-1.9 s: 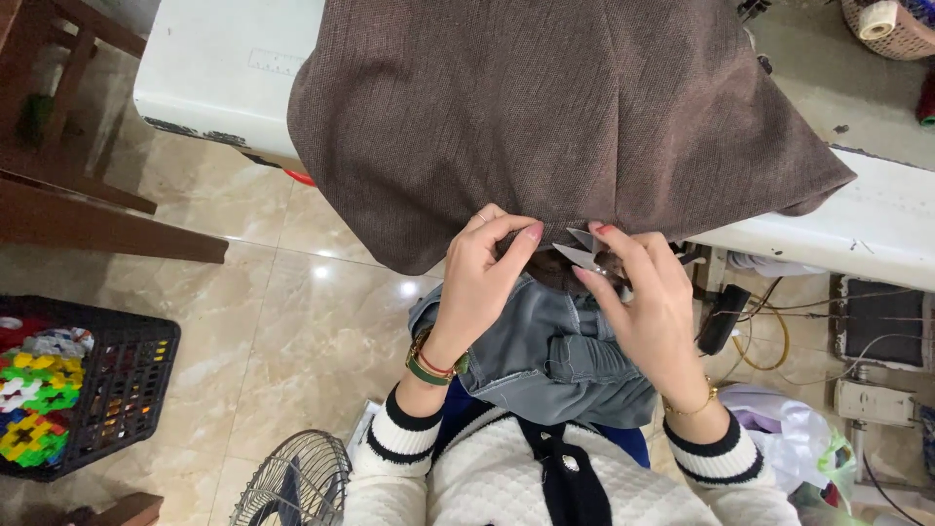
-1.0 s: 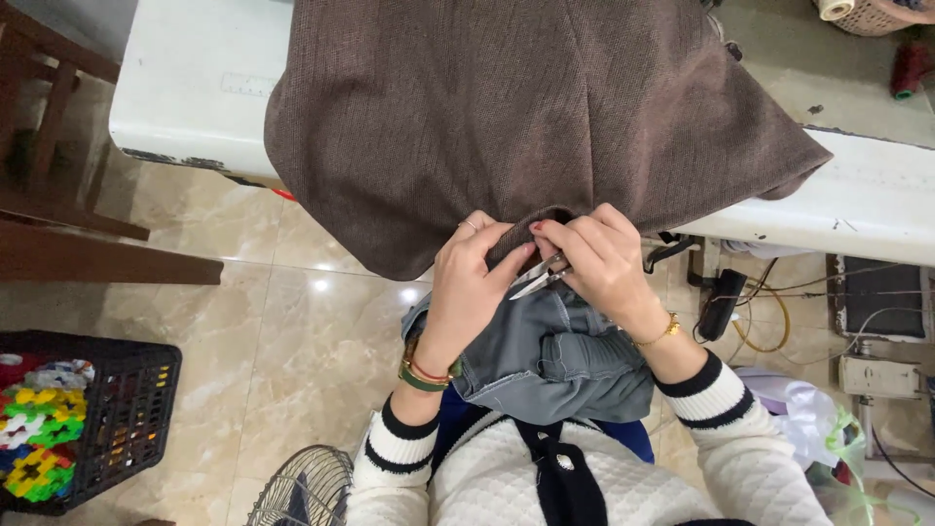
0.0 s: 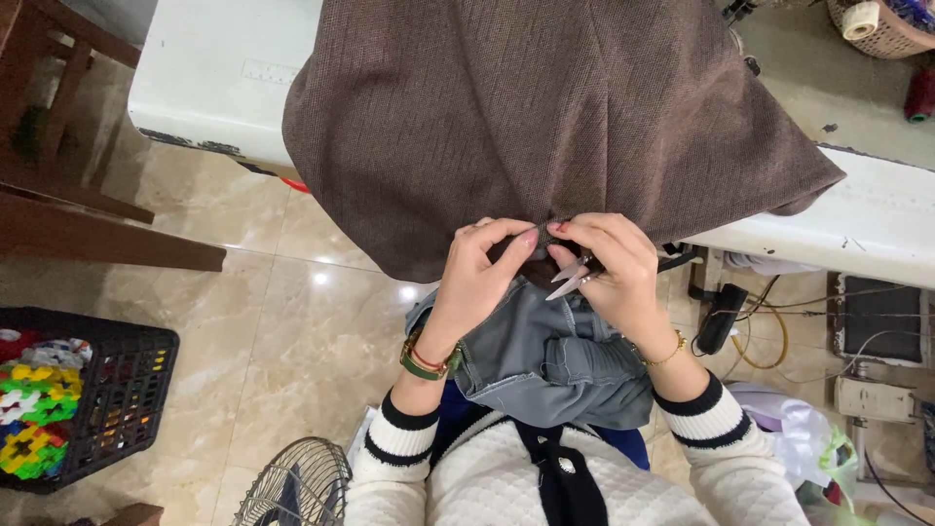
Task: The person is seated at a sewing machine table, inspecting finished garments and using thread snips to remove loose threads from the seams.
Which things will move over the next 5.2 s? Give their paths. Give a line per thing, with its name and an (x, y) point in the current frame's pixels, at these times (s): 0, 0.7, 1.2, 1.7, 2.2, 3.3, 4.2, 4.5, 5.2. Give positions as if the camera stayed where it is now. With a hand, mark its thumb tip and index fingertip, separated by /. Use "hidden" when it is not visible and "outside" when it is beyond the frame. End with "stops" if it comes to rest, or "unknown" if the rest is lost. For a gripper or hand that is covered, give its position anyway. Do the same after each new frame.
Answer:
metal thread snips: (579, 275) (598, 258) (597, 262) (595, 260) (593, 262) stops
left hand: (538, 240)/(543, 234) (538, 240)/(548, 241) (536, 240)/(546, 241) (538, 241)/(548, 242) (536, 240)/(547, 242) (537, 240)/(546, 242) (538, 241)/(548, 243) (538, 240)/(549, 244) (545, 252)/(546, 254)
right hand: (547, 239)/(554, 227) (570, 264)/(602, 243) (572, 266)/(604, 246) (569, 265)/(601, 244) (568, 268)/(598, 247) (574, 267)/(603, 249) (570, 271)/(599, 253) (568, 271)/(598, 253) (564, 269)/(592, 251)

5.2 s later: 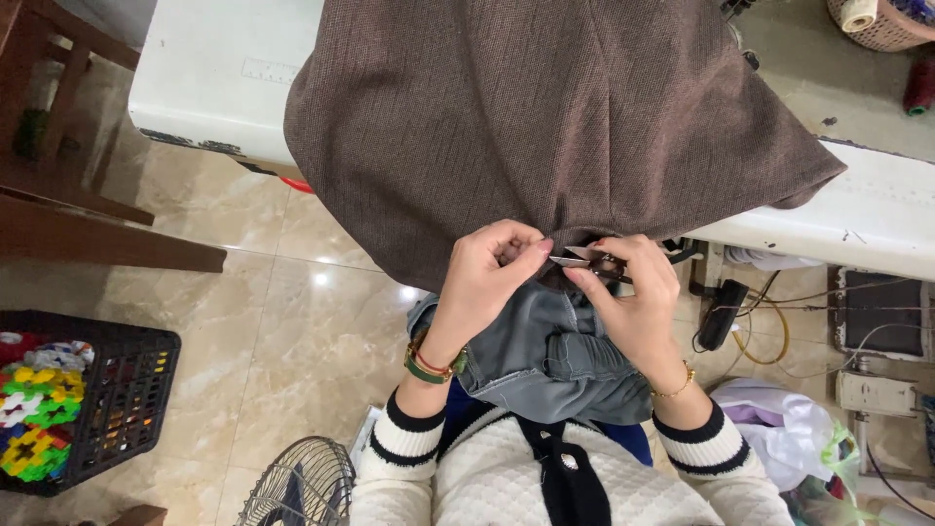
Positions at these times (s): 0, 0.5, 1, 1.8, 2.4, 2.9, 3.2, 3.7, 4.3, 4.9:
brown woven garment: (529, 120) (531, 119) (532, 119) (534, 122) (533, 123) (540, 127) (543, 129) (530, 116) (527, 128) (526, 142)
metal thread snips: (593, 262) (599, 257) (587, 271) (582, 271) (621, 286) (612, 289) (624, 296) (710, 206) (598, 309) (598, 291)
left hand: (547, 248)/(548, 250) (546, 236)/(546, 244) (549, 236)/(549, 241) (553, 240)/(553, 246) (556, 242)/(556, 248) (571, 253)/(567, 267) (565, 240)/(563, 258) (514, 220)/(520, 233) (572, 313)/(582, 298) (560, 291)/(567, 285)
right hand: (567, 265)/(594, 246) (573, 263)/(599, 245) (572, 282)/(585, 255) (565, 288)/(580, 259) (565, 298)/(601, 239) (602, 244)/(610, 256) (602, 253)/(607, 264) (696, 182)/(695, 187) (600, 266)/(592, 273) (584, 302)/(590, 265)

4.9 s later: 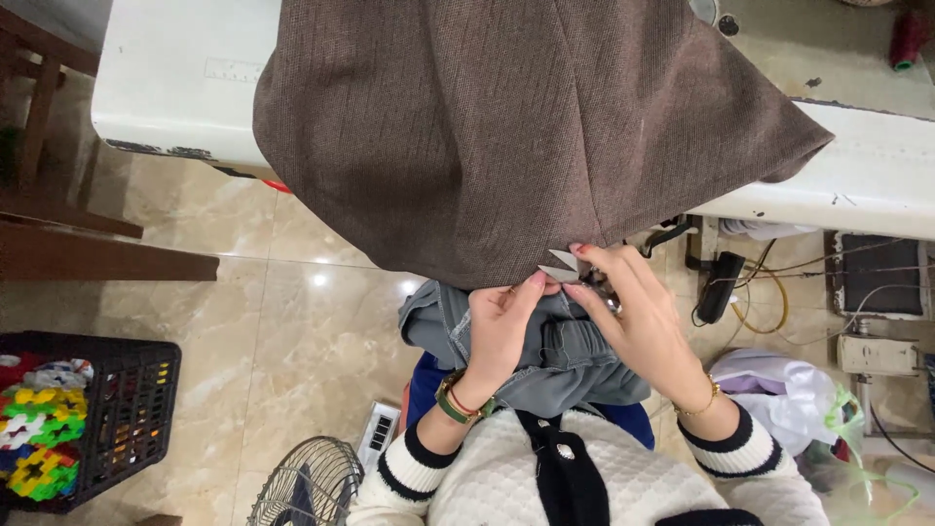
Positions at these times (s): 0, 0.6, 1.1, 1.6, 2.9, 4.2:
brown woven garment: (500, 126) (502, 127) (503, 127) (504, 127) (520, 45) (530, 92)
metal thread snips: (583, 275) (587, 272) (602, 261) (590, 270) (572, 271) (601, 272)
left hand: (545, 276)/(553, 270) (542, 278)/(552, 271) (546, 278)/(554, 268) (548, 279)/(556, 269) (507, 270)/(522, 284) (502, 231)/(534, 205)
right hand: (569, 286)/(573, 248) (569, 283)/(574, 246) (582, 277)/(592, 240) (573, 284)/(582, 244) (571, 251)/(569, 230) (569, 247)/(580, 217)

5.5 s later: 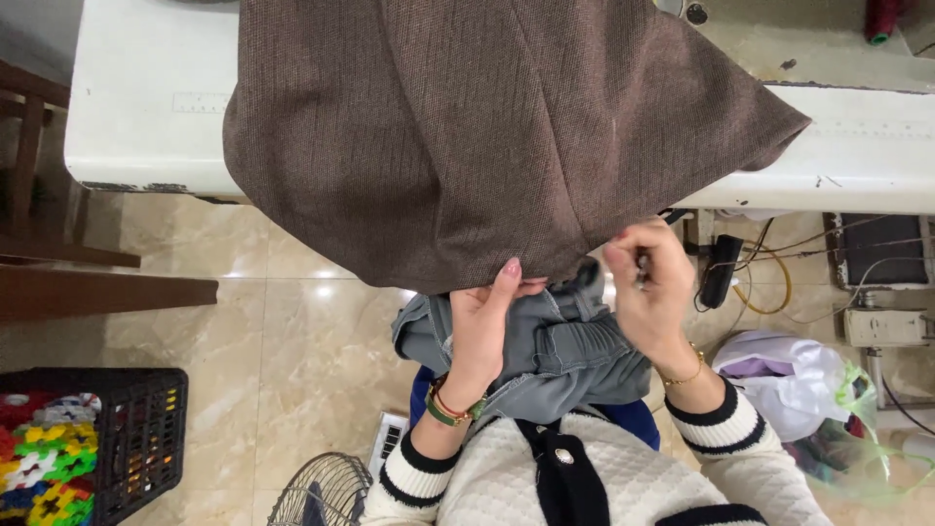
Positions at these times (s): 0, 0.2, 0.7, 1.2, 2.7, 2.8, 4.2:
metal thread snips: (641, 267) (601, 264) (569, 269) (564, 266) (626, 211) (622, 211) (570, 223)
left hand: (514, 264)/(518, 253) (511, 271)/(517, 259) (514, 272)/(521, 266) (517, 243)/(511, 219) (535, 226)/(550, 201) (529, 220)/(540, 204) (515, 210)/(527, 194)
right hand: (608, 243)/(613, 246) (575, 280)/(605, 239) (555, 284)/(575, 265) (533, 277)/(548, 237) (567, 211)/(564, 192) (561, 210)/(568, 182) (553, 227)/(576, 194)

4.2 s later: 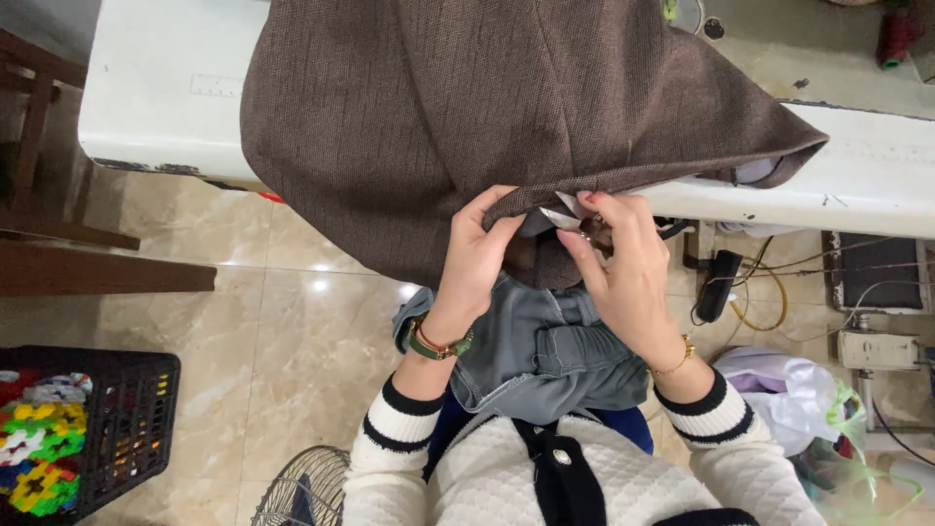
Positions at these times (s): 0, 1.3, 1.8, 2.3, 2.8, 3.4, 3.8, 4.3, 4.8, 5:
metal thread snips: (581, 224) (565, 266) (597, 234) (575, 223) (569, 248) (587, 265) (602, 288) (615, 282) stops
left hand: (527, 208)/(539, 193) (536, 225)/(541, 212) (532, 218)/(550, 204) (530, 216)/(546, 202) (540, 227)/(548, 210) (513, 232)/(535, 224) (579, 323)/(581, 306) (567, 281)/(559, 263) (562, 290)/(552, 268) (560, 290)/(550, 266)
right hand: (564, 227)/(589, 194) (564, 219)/(559, 219) (578, 233)/(587, 201) (560, 234)/(584, 219) (554, 217)/(558, 207) (573, 235)/(582, 210) (591, 248)/(597, 256) (599, 288)/(613, 252) stops

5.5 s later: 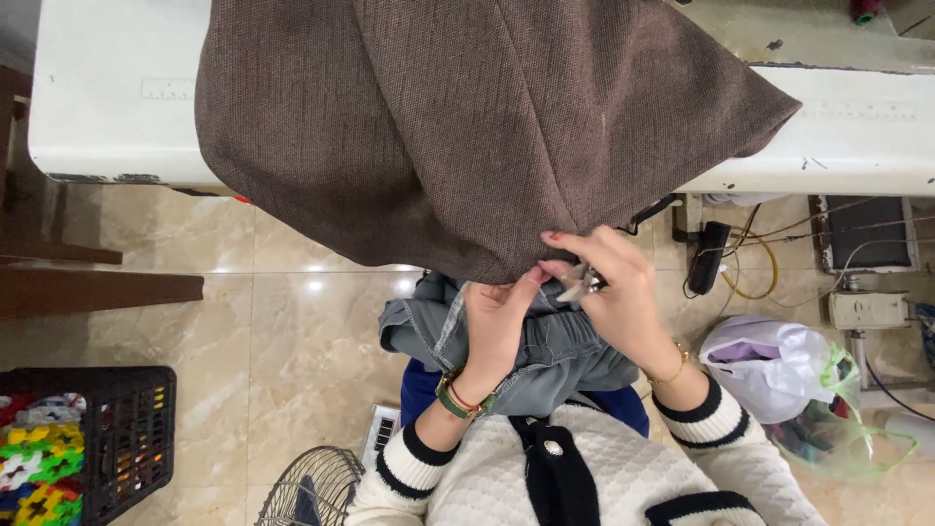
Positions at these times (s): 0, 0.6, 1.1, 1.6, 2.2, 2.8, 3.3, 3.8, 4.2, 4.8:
brown woven garment: (454, 120) (456, 115) (457, 110) (454, 108) (452, 101) stops
metal thread snips: (583, 281) (584, 304) (600, 233) (584, 264) (607, 174) (566, 216) (591, 200) (570, 199) (598, 230) (587, 224)
left hand: (541, 271)/(533, 250) (519, 255)/(521, 238) (496, 238)/(497, 211) (539, 269)/(513, 216) (518, 199)/(515, 178) (522, 197)/(523, 178) (517, 191)/(525, 175) (518, 199)/(528, 181) (519, 197)/(528, 187) (519, 199)/(529, 175)
right hand: (541, 265)/(547, 238) (548, 263)/(558, 268) (578, 195)/(583, 197) (563, 238)/(565, 216) (565, 173)/(563, 179) (546, 178)/(544, 174) (549, 222)/(601, 167) (550, 212)/(576, 173) (552, 199)/(564, 171) (553, 183)/(562, 186)

